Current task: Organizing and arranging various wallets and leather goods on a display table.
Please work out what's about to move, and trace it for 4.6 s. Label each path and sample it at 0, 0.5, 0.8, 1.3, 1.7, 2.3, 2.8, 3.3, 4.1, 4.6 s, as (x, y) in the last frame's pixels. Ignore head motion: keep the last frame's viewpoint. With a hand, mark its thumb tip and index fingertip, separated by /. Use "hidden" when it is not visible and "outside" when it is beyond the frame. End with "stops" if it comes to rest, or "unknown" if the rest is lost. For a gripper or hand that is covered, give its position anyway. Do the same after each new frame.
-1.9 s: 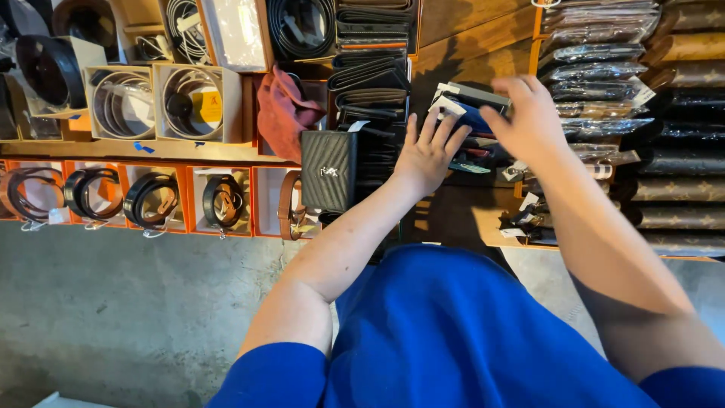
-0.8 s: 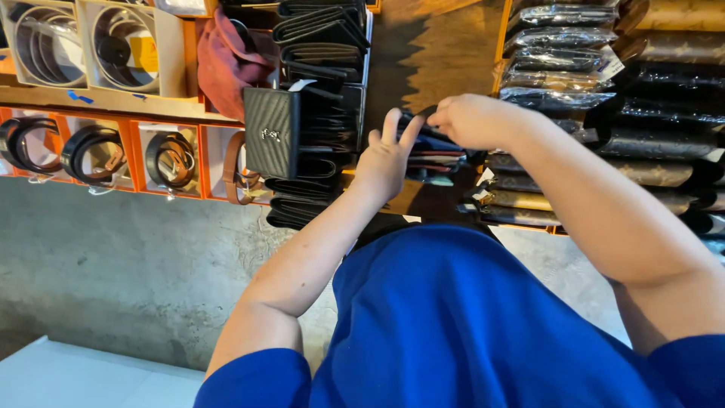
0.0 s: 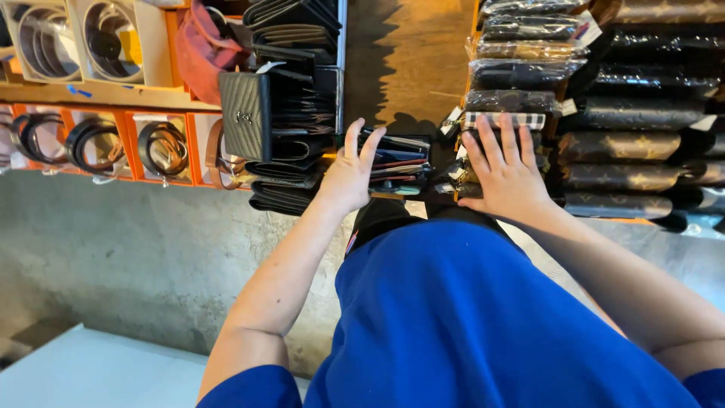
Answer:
stack of assorted card holders: (399, 164) (412, 158) (416, 151) (419, 142) (411, 146) (408, 152) (428, 142) (424, 138) (430, 144) (412, 165)
mint green card holder: (404, 190) (402, 193) (397, 183) (396, 179) (393, 181) (390, 186) (426, 177) (420, 180) (416, 185) (368, 208)
left hand: (358, 189)/(381, 129) (377, 193)/(368, 122) (372, 176)/(375, 118) (406, 137)/(418, 105) (400, 146)/(405, 118) (400, 128)/(413, 97) (414, 126)/(428, 96) (406, 122)/(418, 85) (389, 174)/(376, 119) outside
right hand: (463, 208)/(464, 134) (408, 205)/(418, 153) (408, 200)/(407, 147) (404, 195)/(406, 156) (408, 190)/(413, 156) (409, 194)/(421, 142) (394, 190)/(387, 161) (391, 193)/(389, 170) (416, 216)/(453, 187) (385, 209)/(402, 176)

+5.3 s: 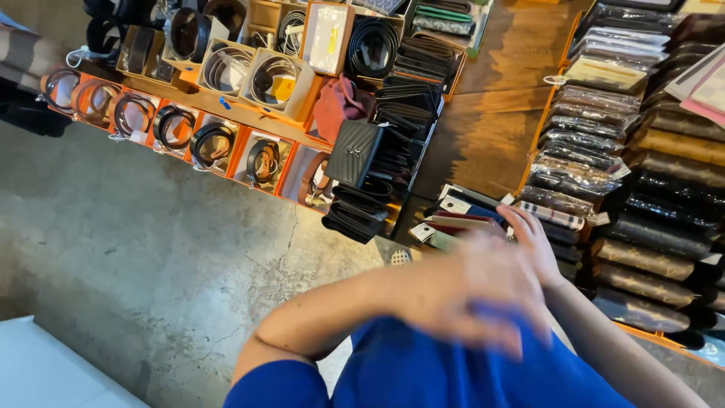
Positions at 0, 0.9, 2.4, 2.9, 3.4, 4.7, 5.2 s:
small orange box with white lining: hidden outside (560, 6) (486, 159) (387, 145) (405, 199) (529, 168)
left hand: (500, 333)/(524, 320) (399, 173)/(380, 124) (433, 127)/(408, 90) (460, 161)/(457, 127) (371, 149)/(348, 141) (383, 214)/(375, 198) (512, 151)/(515, 127)
right hand: (495, 239)/(498, 211) (460, 167)/(460, 140) (561, 33)/(563, 29) (694, 174)/outside outside outside (558, 173)/(573, 127)

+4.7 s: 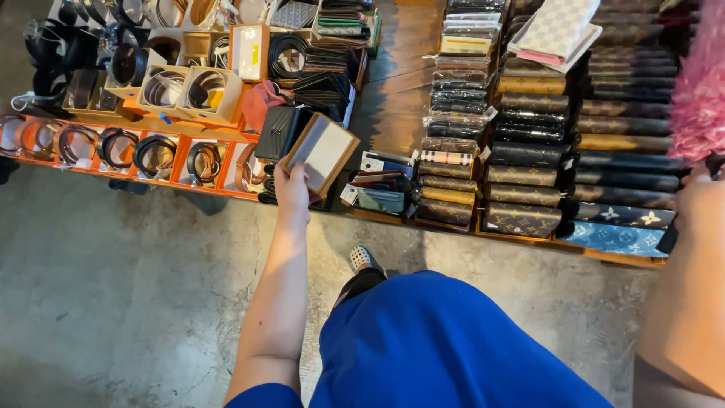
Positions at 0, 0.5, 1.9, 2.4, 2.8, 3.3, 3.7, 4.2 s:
stack of assorted card holders: (381, 181) (381, 181) (403, 159) (404, 161) (403, 161) (400, 158) stops
mint green card holder: (381, 201) (381, 201) (393, 170) (402, 154) (397, 93) (393, 79) stops
small orange box with white lining: (321, 154) (399, 98) (390, 92) stops
left hand: (299, 164)/(294, 155) (386, 90)/(385, 72) (388, 194)/(388, 176) (383, 173)/(390, 157) (380, 169)/(387, 159) (382, 168)/(382, 159) (378, 173)/(377, 168) (380, 173)/(379, 168)
right hand: (700, 167)/(697, 168) (420, 99)/(418, 59) (397, 158)/(396, 145) (405, 156)/(400, 146) (408, 97)/(402, 86) (401, 135)/(402, 130) (402, 170)/(399, 156) (399, 173)/(397, 161)

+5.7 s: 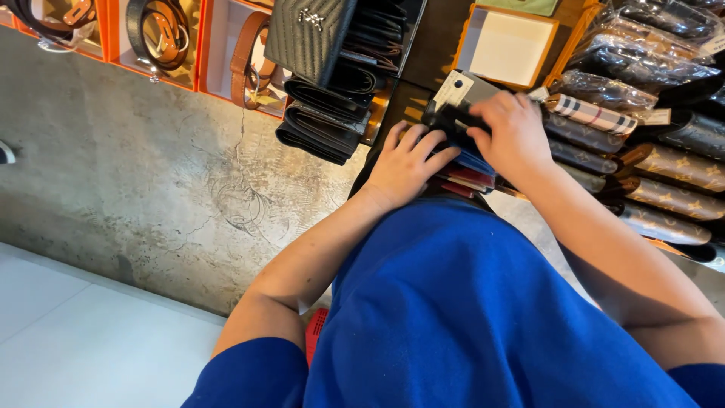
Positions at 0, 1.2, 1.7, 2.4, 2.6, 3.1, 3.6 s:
stack of assorted card holders: (464, 138) (472, 151) (478, 140) (506, 117) stops
mint green card holder: (519, 5) (519, 5) (519, 5) (498, 1) outside outside (520, 72)
left hand: (432, 167)/(455, 149) (427, 178)/(468, 131) (432, 161)/(473, 111) (440, 147)/(496, 64) (444, 174)/(486, 79) (468, 174)/(469, 106) (506, 110)/(478, 82)
right hand: (472, 135)/(474, 112) (486, 127)/(486, 116) (499, 106)/(493, 90) (524, 45)/(514, 33) (516, 41)/(509, 27) (528, 11)/outside (542, 85)/(554, 59)

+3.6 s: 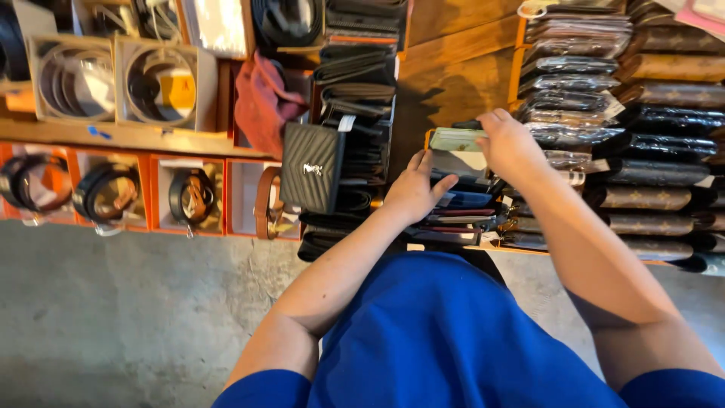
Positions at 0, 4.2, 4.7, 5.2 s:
stack of assorted card holders: (459, 212) (480, 170) (478, 176) (466, 188)
left hand: (455, 175)/(428, 152) (441, 158)/(447, 151) (439, 158)/(444, 148) (432, 158)/(437, 149)

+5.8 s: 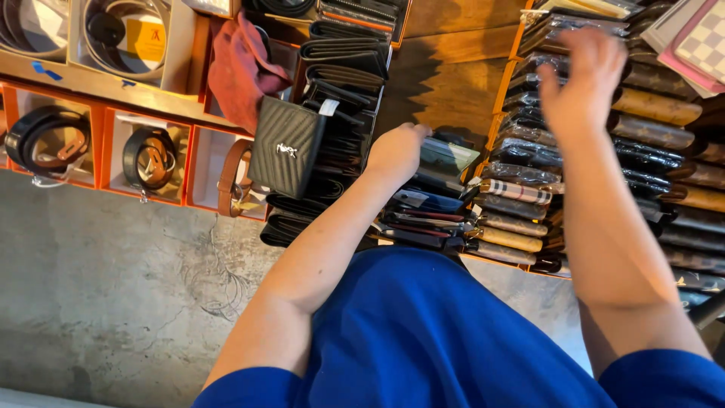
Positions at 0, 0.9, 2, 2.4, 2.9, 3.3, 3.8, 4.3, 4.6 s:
stack of assorted card holders: (427, 210) (440, 209) (410, 220) (393, 222) (393, 222) (393, 222) (393, 222) (393, 222) hidden
black chevron quilted wallet: (287, 148) (287, 148) (287, 148) (287, 148) (242, 77) (210, 121) (347, 129) (405, 171) (411, 163)
left hand: (417, 145)/(428, 134) (413, 150)/(421, 139) (420, 225)/(391, 153) (366, 226)/(342, 176) (266, 128)/(218, 72) (202, 180)/(180, 110) (189, 46)/(196, 19) outside outside
right hand: (551, 62)/(560, 35) (578, 18)/outside (414, 241)/(424, 189) (424, 256)/(433, 212) (386, 226)/(388, 178) (243, 202)/(263, 110) (347, 130)/(353, 129) (406, 177)/(413, 167) (408, 175)/(423, 152)

